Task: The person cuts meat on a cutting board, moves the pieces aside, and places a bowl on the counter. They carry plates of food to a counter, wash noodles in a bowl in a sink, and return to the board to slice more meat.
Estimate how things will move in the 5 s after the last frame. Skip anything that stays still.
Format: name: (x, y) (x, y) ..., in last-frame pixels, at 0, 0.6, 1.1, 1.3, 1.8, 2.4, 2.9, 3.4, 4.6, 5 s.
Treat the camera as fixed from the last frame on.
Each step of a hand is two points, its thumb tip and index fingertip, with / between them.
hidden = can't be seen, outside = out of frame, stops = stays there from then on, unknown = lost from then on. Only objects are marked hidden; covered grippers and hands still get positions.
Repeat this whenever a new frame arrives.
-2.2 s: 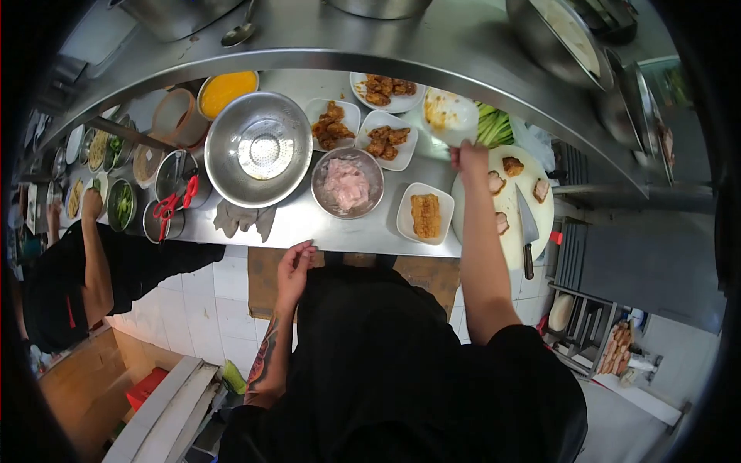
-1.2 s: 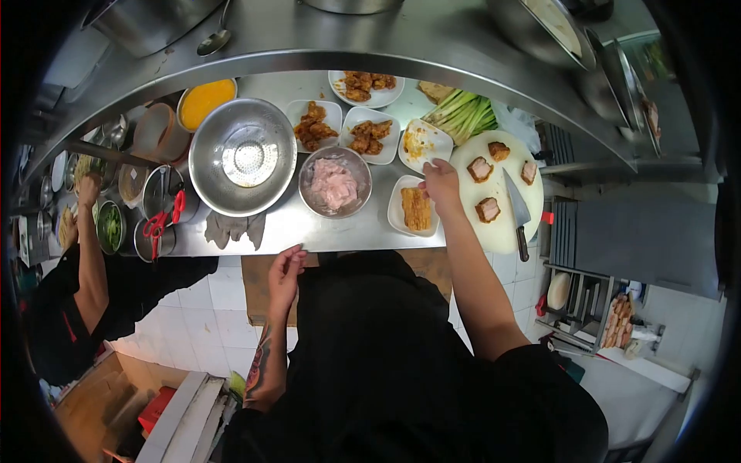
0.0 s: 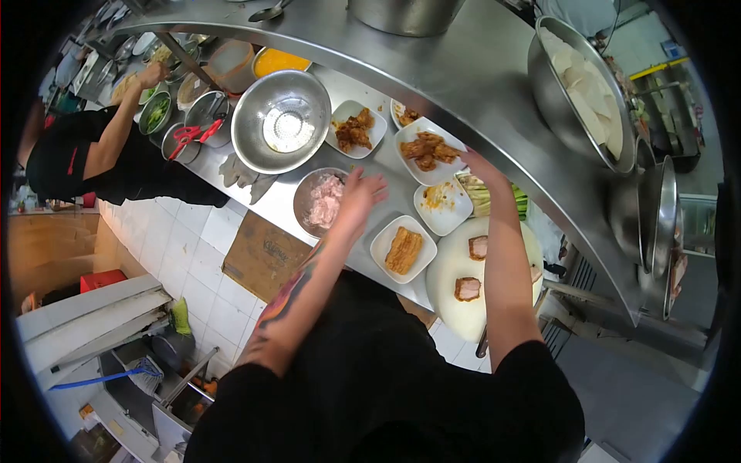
white square dish of fried chicken: (430, 152) (477, 226) (215, 302) (136, 274) (84, 236) (76, 165) (91, 102) (126, 95) (144, 96) (149, 94)
white square dish of fried chicken: (355, 130) (376, 131) (213, 253) (146, 257) (83, 259) (62, 157) (92, 107) (147, 60) (177, 56) (177, 56)
left hand: (369, 172)/(366, 166) (375, 149)/(380, 147) (209, 258)/(223, 254) (144, 273)/(150, 265) (86, 272)/(91, 268) (60, 167)/(64, 164) (88, 115)/(91, 114) (145, 63)/(149, 63) (160, 65)/(165, 65) (160, 63)/(162, 63)
right hand: (461, 152)/(457, 147) (505, 249)/(498, 232) (283, 300)/(282, 281) (165, 262)/(167, 252) (92, 231)/(93, 228) (82, 168)/(85, 165) (93, 106)/(96, 104) (120, 95)/(125, 95) (136, 96)/(140, 96) (141, 95)/(145, 95)

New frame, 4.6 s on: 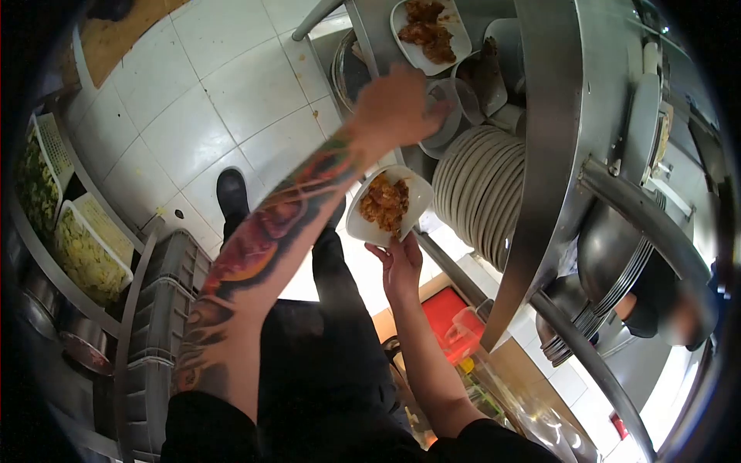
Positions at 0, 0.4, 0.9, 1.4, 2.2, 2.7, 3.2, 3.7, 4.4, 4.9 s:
white square dish of fried chicken: (388, 205) (388, 185) (416, 126) (428, 112) hidden hidden hidden hidden hidden hidden
clear round plastic container: (446, 116) (404, 107) (233, 130) (249, 275) (487, 411) (585, 377) (615, 337) (654, 297) (675, 257) (680, 239)
left hand: (440, 100)/(413, 83) (373, 97)/(364, 91) (193, 140)/(192, 120) (202, 273)/(199, 267) (467, 411)/(471, 402) (584, 357)/(584, 357) (571, 274)/(567, 270) (537, 251)/(532, 251) (576, 226)/(572, 227) (581, 227)/(577, 228)
right hand: (394, 233)/(391, 219) (393, 215)/(390, 200) (403, 163)/(402, 147) (417, 141)/(413, 128) (489, 383)/(484, 376) (567, 371)/(569, 355) (604, 341)/(604, 328) (651, 319)/(653, 295) (671, 276)/(679, 265) (670, 249)/(680, 248)

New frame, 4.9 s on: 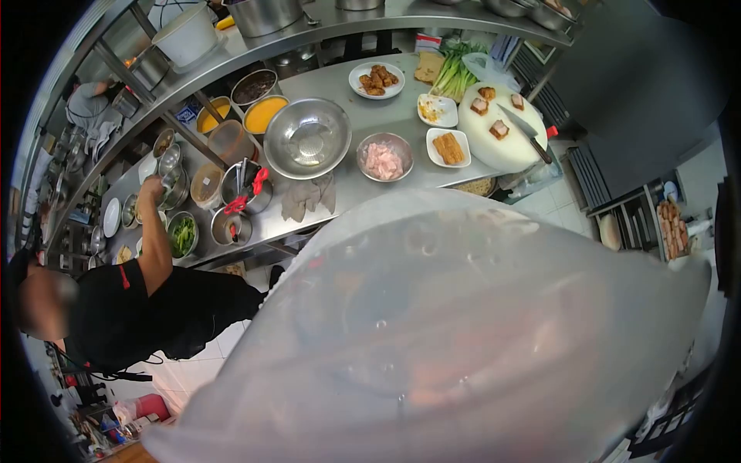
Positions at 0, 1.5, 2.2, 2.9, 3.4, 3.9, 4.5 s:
clear round plastic container: (428, 336) outside (457, 7) (376, 191) (351, 196) (305, 156) (289, 161)
large steel bowl: (308, 138) (308, 138) (308, 138) (305, 136) (325, 104) stops
grey cloth rag: (308, 197) (308, 197) (308, 197) (308, 197) (308, 197) (323, 196) (336, 187)
left hand: (314, 376)/(316, 378) (317, 322)/(318, 326) (352, 318)/(352, 321) (290, 168)/(291, 178) (317, 126)/(319, 129) (328, 200)/(322, 185) (332, 192)/(327, 185)
right hand: (458, 424)/(468, 407) (539, 59)/(420, 40) (567, 47)/(467, 61) (405, 196)/(400, 185) (378, 205)/(374, 191) (327, 163)/(329, 148) (361, 116)/(359, 119)

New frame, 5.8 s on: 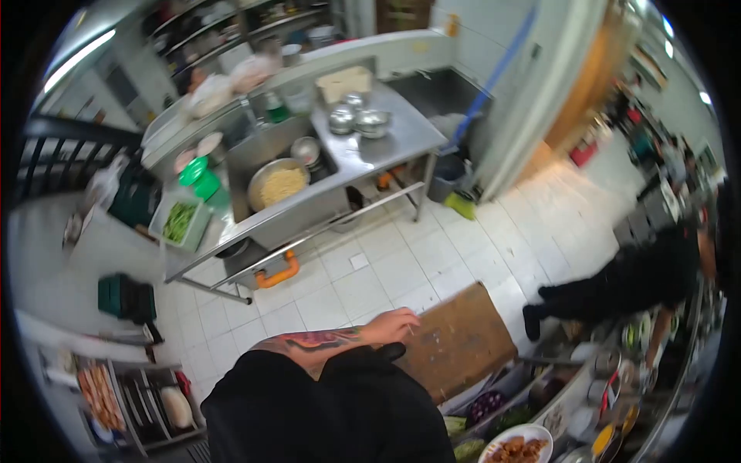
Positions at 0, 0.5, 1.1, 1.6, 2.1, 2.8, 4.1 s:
round white plate of fried chicken: (516, 448) (366, 163) (241, 69) (228, 69) stops
left hand: (403, 329)/(414, 327) (275, 351)/(276, 346) (231, 369)/(235, 371) (297, 359)/(303, 360) (254, 337)/(257, 339) (296, 359)/(297, 358) (280, 354)/(285, 361)
right hand: outside (383, 188)/(381, 179) (251, 67)/(252, 68) (236, 67)/(237, 68) (233, 68)/(235, 72) (233, 68)/(234, 72) (229, 61)/(231, 61)

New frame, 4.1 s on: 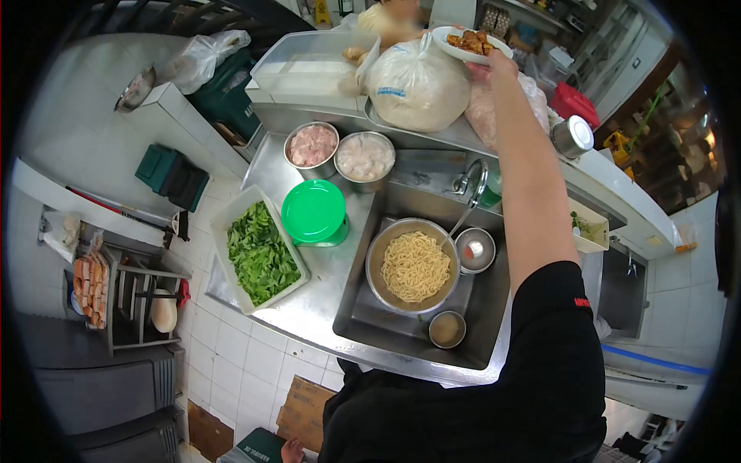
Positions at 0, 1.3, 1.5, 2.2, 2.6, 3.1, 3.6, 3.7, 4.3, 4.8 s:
left hand: (297, 436)/(297, 438) (395, 284)/(400, 279) (430, 241)/(433, 244) (451, 228)/(459, 227) (418, 284)/(417, 287) (395, 327)/(403, 320) outside/(447, 462) outside outside outside
right hand: (490, 48)/(490, 47) (464, 212)/(456, 209) (457, 204)/(450, 211) (456, 223)/(450, 215) (395, 298)/(401, 288) outside outside outside outside outside

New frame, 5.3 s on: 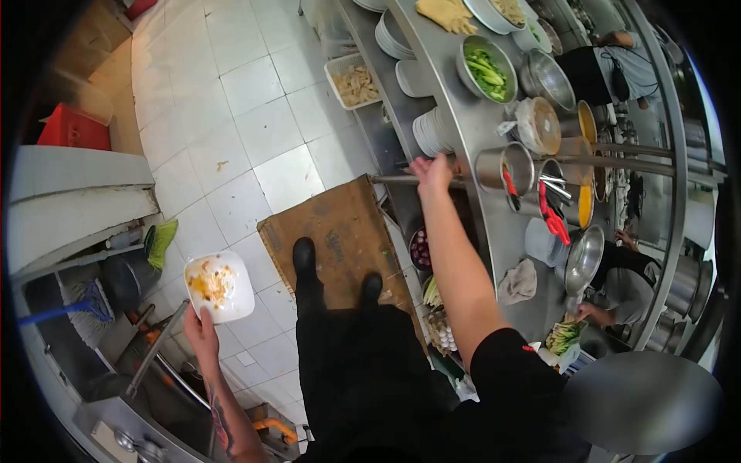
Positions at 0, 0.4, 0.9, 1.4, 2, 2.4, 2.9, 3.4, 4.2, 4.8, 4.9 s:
sauce-stained white square dish: (220, 287) (273, 281) (310, 214) (262, 183) (256, 176) (255, 163) (379, 226) (503, 249) (532, 277) stops
grey cloth rag: (518, 282) (518, 282) (518, 282) (518, 282) (518, 282) (518, 282) (518, 282) (518, 282) (547, 310) (557, 350) (557, 350)
clean white square dish: (415, 78) (415, 78) (415, 78) (415, 78) (421, 82) (407, 82) (402, 273) (497, 377) (549, 322) (558, 340) (558, 340)
left hand: (205, 304)/(205, 295) (256, 292)/(258, 284) (287, 213)/(291, 208) (241, 178)/(246, 176) (236, 173)/(241, 172) (236, 163)/(241, 159) (359, 203)/(364, 199) (500, 245)/(494, 240) (529, 321)/(538, 314) (517, 351)/(521, 346) (542, 379)/(546, 376)
right hand: (436, 149)/(433, 150) (461, 142)/(462, 145) (474, 160)/(480, 161) (405, 110)/(413, 108) (423, 99)/(420, 100) (420, 99)/(418, 101) (405, 298)/(411, 292) (490, 388)/(494, 383) (544, 333)/(546, 328) (501, 430)/(505, 427) (519, 420)/(527, 416)

